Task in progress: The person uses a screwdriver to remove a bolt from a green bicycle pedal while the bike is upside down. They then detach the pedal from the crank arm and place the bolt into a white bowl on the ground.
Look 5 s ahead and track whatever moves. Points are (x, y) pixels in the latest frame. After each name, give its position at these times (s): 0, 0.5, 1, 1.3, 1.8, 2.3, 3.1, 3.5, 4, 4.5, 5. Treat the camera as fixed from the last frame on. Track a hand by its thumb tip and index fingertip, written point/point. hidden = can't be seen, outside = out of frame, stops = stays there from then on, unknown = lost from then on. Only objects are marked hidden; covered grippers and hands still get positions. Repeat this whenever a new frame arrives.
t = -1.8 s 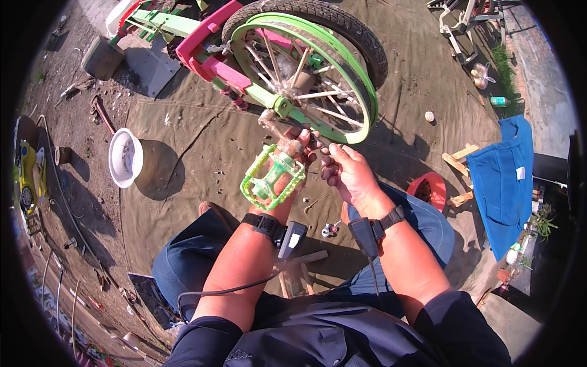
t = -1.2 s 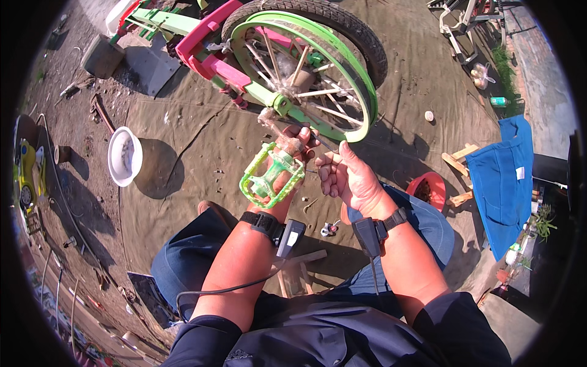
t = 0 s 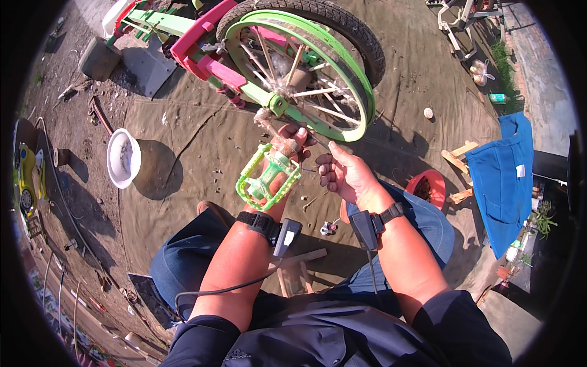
right hand: (335, 143)/(321, 162) (328, 145)/(326, 151) (334, 147)/(322, 159) (338, 144)/(321, 157) (324, 154)/(323, 156) (336, 143)/(325, 154) (338, 142)/(320, 162) (325, 152)/(329, 150) (330, 145)/(326, 149) (339, 141)/(325, 150) (327, 155)/(331, 148)

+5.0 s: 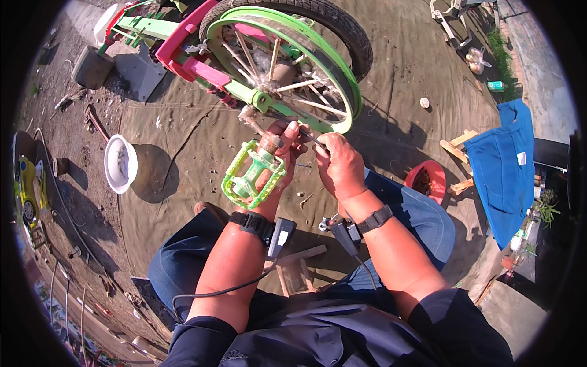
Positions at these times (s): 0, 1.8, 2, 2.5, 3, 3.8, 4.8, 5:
thin metal screwdriver shaft: (311, 138) (244, 221) (227, 198) (228, 198) (230, 198) (210, 182) (172, 230) (171, 227)
small rusty bolt: hidden hidden hidden hidden hidden (293, 119) (214, 237) (213, 231)
left hand: (294, 125)/(296, 120) (245, 199)/(250, 198) (226, 214)/(228, 209) (222, 214)/(222, 208) (224, 215)/(223, 208) (211, 199)/(214, 194) (194, 232)/(205, 224) (191, 228)/(201, 219)
right hand: (318, 150)/(321, 143) (286, 120)/(280, 131) (284, 108)/(276, 119) (279, 108)/(271, 111) (276, 109)/(266, 114) (305, 124)/(305, 123) (244, 219)/(243, 224) (239, 228)/(239, 215)

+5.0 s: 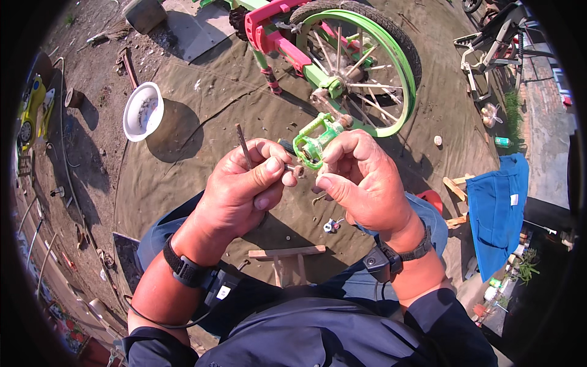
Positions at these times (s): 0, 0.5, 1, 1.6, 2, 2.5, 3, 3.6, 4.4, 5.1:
thin metal screwdriver shaft: (247, 156) (261, 170) (266, 180) (305, 176) (394, 134) (357, 129) (356, 123) (357, 122) (356, 119) (363, 121)
small rusty bolt: (294, 170) (308, 183) (328, 178) hidden hidden hidden hidden hidden hidden hidden
left hand: (273, 161)/(282, 156) (295, 176)/(297, 172) (274, 146)/(298, 161) (289, 139)/(329, 139) (295, 122)/(310, 121) (280, 109)/(291, 108) (280, 106)/(290, 106) (282, 105)/(290, 103) (283, 106)/(289, 102) (289, 109)/(289, 100)
right hand: (327, 169)/(324, 161) (330, 166)/(327, 172) (341, 159)/(331, 165) (334, 193)/(307, 203) (399, 141)/(385, 139) (363, 136)/(353, 134) (364, 134)/(354, 132) (366, 132)/(356, 132) (364, 129)/(358, 128) (376, 122)/(359, 136)

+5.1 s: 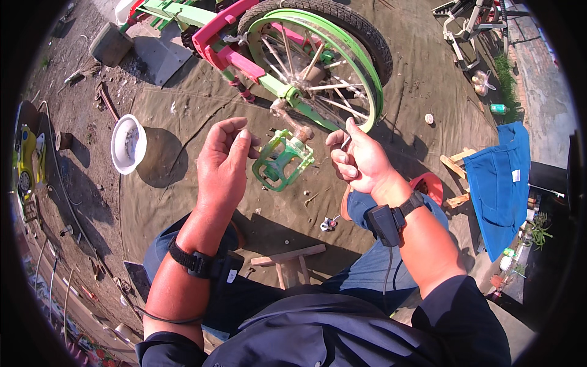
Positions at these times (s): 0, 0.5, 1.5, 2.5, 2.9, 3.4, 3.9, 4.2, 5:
left hand: (245, 132)/(246, 121) (250, 136)/(249, 123) (251, 137)/(249, 127) (281, 117)/(277, 111) (281, 118)/(276, 109) (280, 114)/(275, 106) (278, 116)/(273, 107) stops
right hand: (347, 122)/(330, 141) (334, 134)/(333, 127) (341, 128)/(338, 129) (360, 119)/(328, 128) (339, 140)/(327, 130) (335, 142)/(333, 140) (348, 129)/(337, 137) (342, 132)/(337, 130) (354, 127)/(328, 137)

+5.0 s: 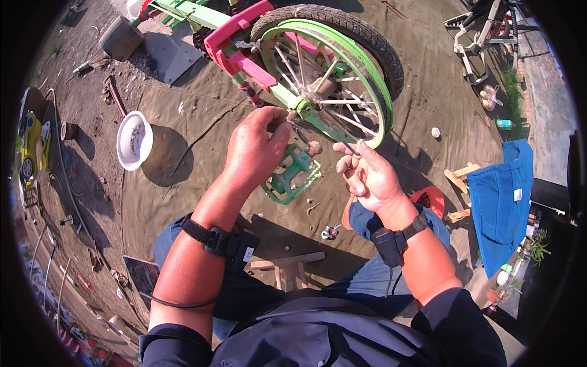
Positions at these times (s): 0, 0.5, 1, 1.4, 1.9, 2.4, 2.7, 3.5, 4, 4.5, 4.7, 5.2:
right hand: (362, 142)/(336, 150) (350, 156)/(340, 148) (346, 154)/(342, 147) (359, 145)/(344, 152) (348, 154)/(350, 144) (366, 137)/(340, 153) (356, 149)/(347, 155) (353, 145)/(350, 159) (356, 147)/(352, 149) (359, 149)/(353, 148) stops

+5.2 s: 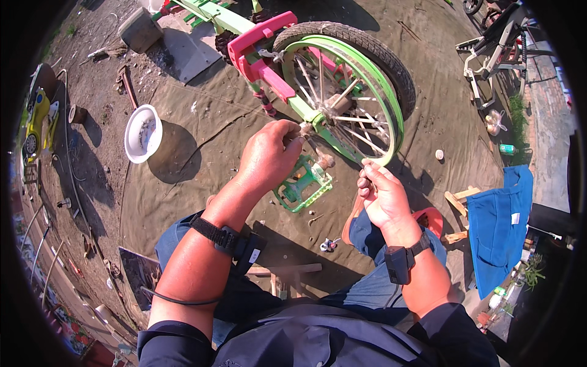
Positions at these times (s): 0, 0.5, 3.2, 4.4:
thin metal screwdriver shaft: (350, 152) (352, 154) (348, 153) (336, 159)
right hand: (370, 166)/(365, 162) (364, 171)/(367, 162) (367, 165)/(361, 167) (359, 177)/(352, 176)

